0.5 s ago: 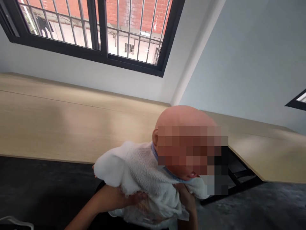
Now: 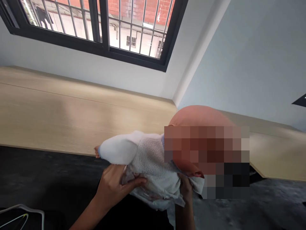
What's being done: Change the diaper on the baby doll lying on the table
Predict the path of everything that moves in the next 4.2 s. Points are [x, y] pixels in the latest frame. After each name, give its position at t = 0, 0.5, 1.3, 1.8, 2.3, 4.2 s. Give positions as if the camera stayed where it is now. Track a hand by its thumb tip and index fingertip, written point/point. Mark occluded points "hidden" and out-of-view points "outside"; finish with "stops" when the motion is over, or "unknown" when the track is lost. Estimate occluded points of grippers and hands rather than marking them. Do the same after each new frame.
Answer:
baby doll in white outfit: [158, 176] [160, 172] [160, 170] [158, 169] [159, 168] [159, 171]
left hand: [145, 181]/[131, 173] [145, 182]/[141, 156] [140, 178]/[142, 155] [139, 177]/[142, 158] [136, 175]/[142, 156] [132, 168]/[139, 157]
right hand: [178, 172]/[174, 175] [178, 170]/[175, 169] [178, 167]/[175, 162] [176, 168]/[177, 158] [174, 167]/[177, 157] [176, 164]/[177, 156]

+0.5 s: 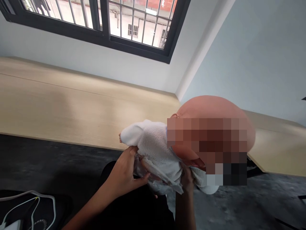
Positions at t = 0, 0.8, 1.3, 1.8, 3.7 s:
left hand: [147, 171]/[143, 147] [142, 168]/[144, 146] [141, 167]/[145, 148] [138, 165]/[144, 147] [134, 158]/[142, 148]
right hand: [179, 161]/[176, 160] [180, 158]/[177, 154] [178, 159]/[178, 150] [176, 158]/[179, 149] [178, 155]/[179, 148]

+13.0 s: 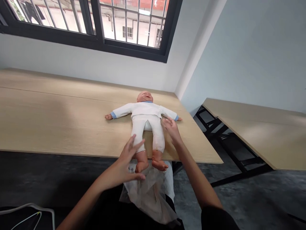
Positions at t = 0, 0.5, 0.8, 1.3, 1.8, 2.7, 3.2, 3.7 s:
white disposable diaper: [149, 194] [149, 194] [149, 194] [149, 194] [149, 194] [152, 193] [157, 199] [152, 201]
left hand: [146, 173]/[144, 140] [142, 169]/[140, 149] [141, 168]/[141, 149] [142, 168]/[142, 148] [141, 167]/[141, 149] [135, 207]/[145, 198] [149, 209]/[151, 222] [139, 212]/[141, 225]
right hand: [164, 123]/[167, 120] [151, 151]/[144, 148] [150, 150]/[143, 151] [148, 150]/[146, 151] [162, 153]/[160, 154] [211, 171]/[204, 160] [159, 181]/[157, 179] [160, 166]/[157, 166]

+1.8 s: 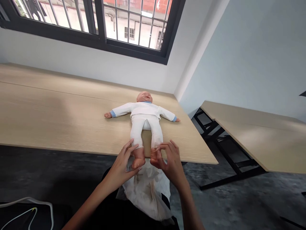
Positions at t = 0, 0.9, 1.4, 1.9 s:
white disposable diaper: [147, 193] [149, 192] [154, 198] [149, 200]
left hand: [138, 165]/[139, 147] [132, 204]/[141, 196] [145, 205]/[147, 218] [135, 209]/[137, 221]
right hand: [160, 152]/[158, 153] [207, 171]/[200, 161] [156, 180]/[154, 178] [157, 166]/[154, 165]

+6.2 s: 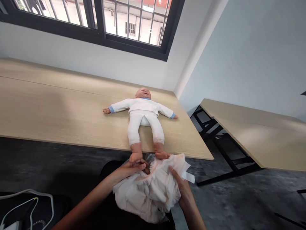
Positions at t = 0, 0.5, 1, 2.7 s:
white disposable diaper: [152, 188] [150, 190] [160, 185] [141, 142]
left hand: [148, 166]/[150, 168] [158, 185]/[162, 181] [141, 173]/[149, 168] [147, 75]/[167, 79]
right hand: [169, 168]/[170, 162] [163, 172]/[159, 170] [175, 168]/[173, 166] [146, 121]/[151, 118]

